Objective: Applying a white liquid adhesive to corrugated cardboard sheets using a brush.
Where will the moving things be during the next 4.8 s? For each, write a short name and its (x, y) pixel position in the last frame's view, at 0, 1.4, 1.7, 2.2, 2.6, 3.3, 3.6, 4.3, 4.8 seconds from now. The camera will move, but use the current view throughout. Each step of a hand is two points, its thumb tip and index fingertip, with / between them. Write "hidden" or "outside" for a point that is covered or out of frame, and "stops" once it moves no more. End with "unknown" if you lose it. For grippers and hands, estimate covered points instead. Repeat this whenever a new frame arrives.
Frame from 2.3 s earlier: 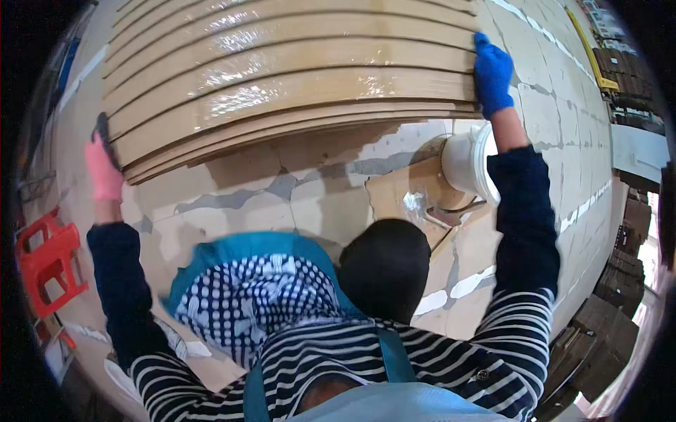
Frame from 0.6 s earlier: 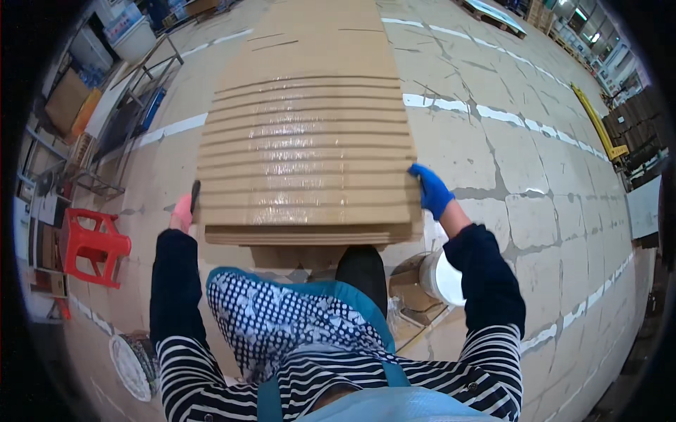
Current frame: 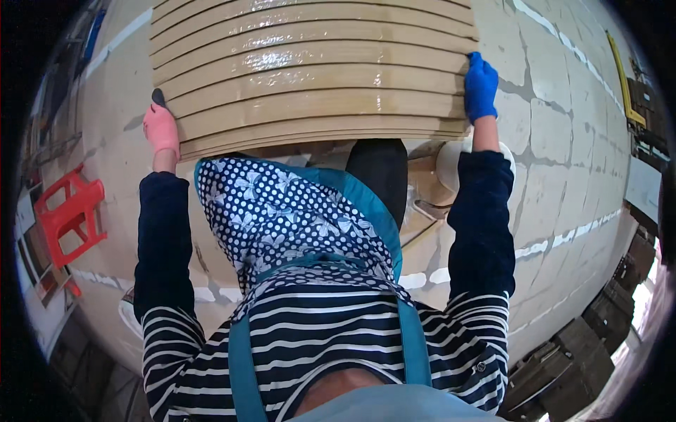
stack of corrugated cardboard sheets: (314, 58) (318, 64) (318, 56) (311, 53) (307, 56) (316, 78) (312, 72) (313, 60) (314, 72)
left hand: (158, 98)/(157, 106) (163, 90)/(166, 99) (158, 90)/(153, 97) (165, 98)/(170, 111) (162, 123)/(172, 139) (160, 123)/(163, 123) (160, 113)/(164, 120) (149, 131)/(155, 130) (160, 128)/(164, 131)
right hand: (474, 52)/(465, 57) (474, 52)/(473, 54) (485, 63)/(484, 56) (461, 80)/(465, 84) (458, 105)/(461, 91) (477, 93)/(467, 107) (473, 87)/(467, 104) (480, 109)/(482, 91) (474, 102)/(467, 109)

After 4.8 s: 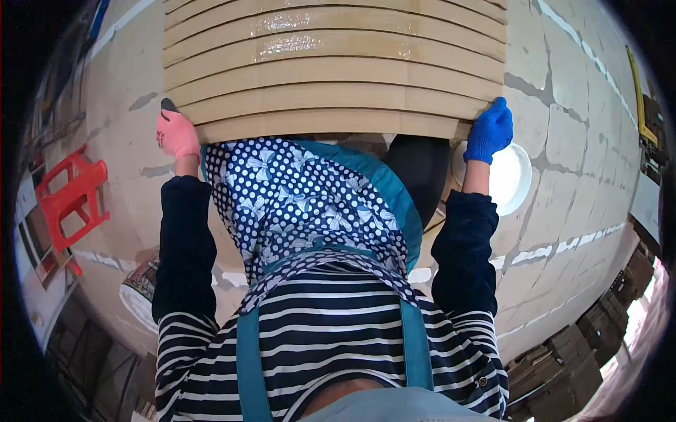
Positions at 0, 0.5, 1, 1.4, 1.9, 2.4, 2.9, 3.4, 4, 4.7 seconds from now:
stack of corrugated cardboard sheets: (334, 55) (331, 43) (335, 43) (334, 60) (336, 46) (333, 50) (332, 60) (337, 67) (339, 74) (335, 47)
left hand: (163, 109)/(168, 112) (169, 113)/(167, 123) (144, 117)/(155, 105) (165, 107)/(172, 111) (169, 110)/(170, 120) (149, 114)/(160, 134) (145, 125)/(156, 125) (161, 118)/(171, 120) (165, 114)/(169, 119) (175, 80)/(180, 91)
right hand: (501, 103)/(493, 108) (508, 116)/(499, 117) (506, 114)/(507, 114) (502, 102)/(489, 114) (501, 114)/(498, 117) (513, 113)/(511, 131) (540, 125)/(522, 113) (500, 116)/(489, 122) (503, 105)/(492, 113) (519, 81)/(502, 90)

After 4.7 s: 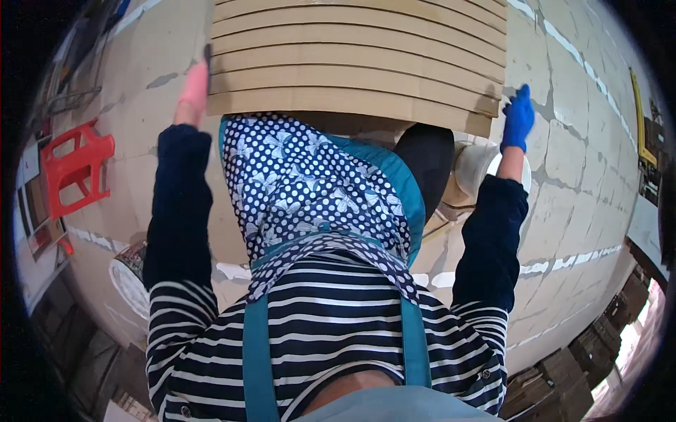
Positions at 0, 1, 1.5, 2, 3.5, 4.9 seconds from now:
stack of corrugated cardboard sheets: (357, 47) (355, 36) (355, 42) (359, 42) (358, 32) (358, 32)
left hand: (206, 55)/(208, 68) (213, 85)/(208, 104) (189, 91)/(191, 84) (198, 62)/(201, 73) (219, 41)/(220, 47) (215, 43)/(214, 45)
right hand: (520, 88)/(505, 97) (486, 108)/(490, 120) (494, 114)/(491, 112) (499, 90)/(491, 104) (491, 57)/(495, 65) (495, 60)/(494, 76)

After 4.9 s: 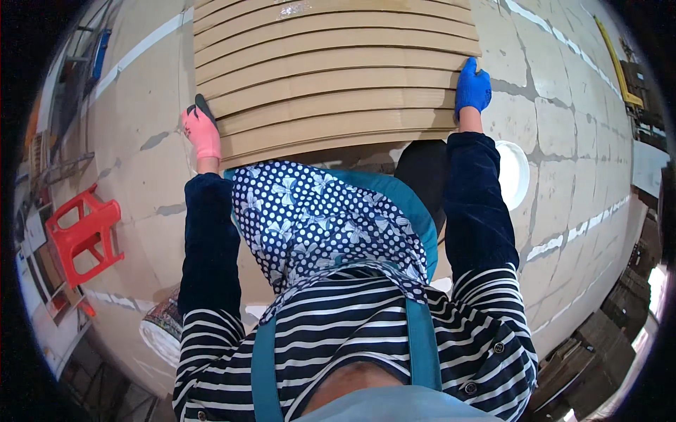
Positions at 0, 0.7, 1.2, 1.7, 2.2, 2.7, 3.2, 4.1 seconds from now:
stack of corrugated cardboard sheets: (334, 61) (327, 67) (326, 57) (324, 41) (327, 44) (325, 50) (327, 50) (328, 58)
left hand: (198, 102)/(197, 104) (195, 105)/(194, 116) (192, 106)/(191, 116) (189, 55)/(193, 62) (193, 62)/(192, 66) (187, 66)/(187, 72) (191, 78)/(194, 81) (192, 81)/(195, 85)
right hand: (471, 60)/(473, 75) (467, 62)/(468, 76) (469, 62)/(469, 75) (451, 17)/(460, 28) (459, 22)/(461, 34) (459, 27)/(459, 37) (459, 34)/(465, 45) (466, 46)/(465, 56)

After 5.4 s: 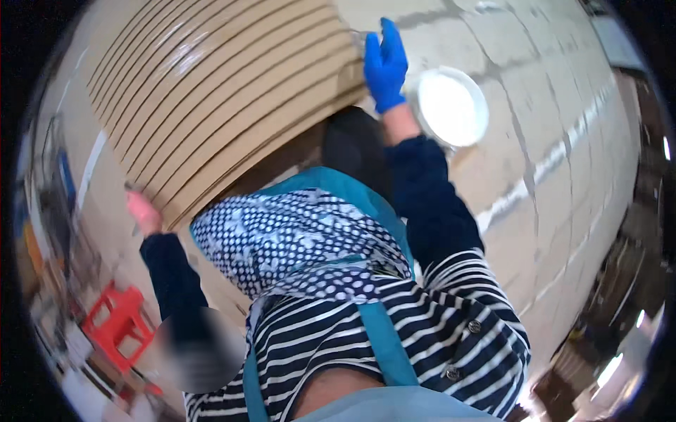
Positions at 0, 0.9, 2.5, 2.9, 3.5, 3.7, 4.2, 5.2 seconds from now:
wide wooden-handled brush: hidden (417, 189) (502, 117) (495, 116) (216, 119) (196, 113) (170, 80) (141, 63)
left hand: (141, 182)/(145, 179) (135, 177)/(137, 190) (140, 171)/(144, 181) (128, 162)/(129, 165) (122, 140)/(121, 147) (123, 141)/(122, 147) stops
right hand: (379, 46)/(388, 35) (419, 185)/(425, 180) (515, 125)/(510, 123) (484, 123)/(485, 116) (207, 113)/(212, 109) (189, 113)/(197, 112) (167, 78)/(177, 80) (135, 61)/(149, 55)

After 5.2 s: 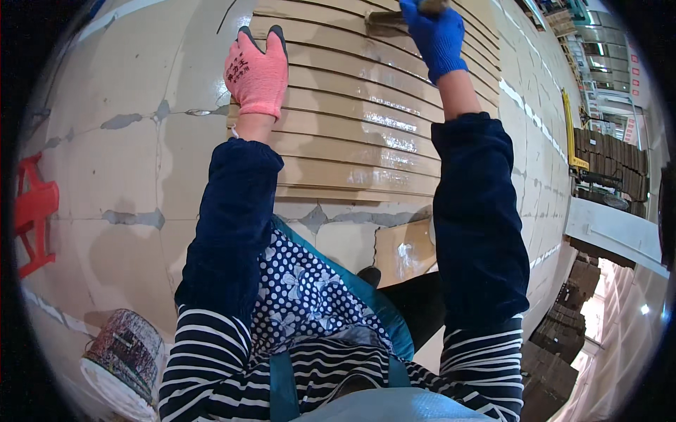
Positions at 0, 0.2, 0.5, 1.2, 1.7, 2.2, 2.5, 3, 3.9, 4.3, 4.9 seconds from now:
wide wooden-handled brush: (407, 16) (389, 85) (407, 110) (464, 110) (466, 116) (462, 145) (461, 85) (466, 83) (448, 180) (434, 203) (383, 192)
left hand: (277, 32)/(247, 34) (268, 34)/(238, 36) (269, 29)/(240, 29) (267, 32)/(238, 34) stops
right hand: (413, 11)/(417, 23) (388, 77)/(395, 85) (397, 115)/(401, 122) (466, 102)/(463, 105) (470, 107)/(467, 111) (475, 137)/(470, 127) (462, 86)/(455, 84) (462, 82)/(458, 85) (449, 169)/(448, 172) (437, 190)/(433, 190) (386, 176)/(389, 179)

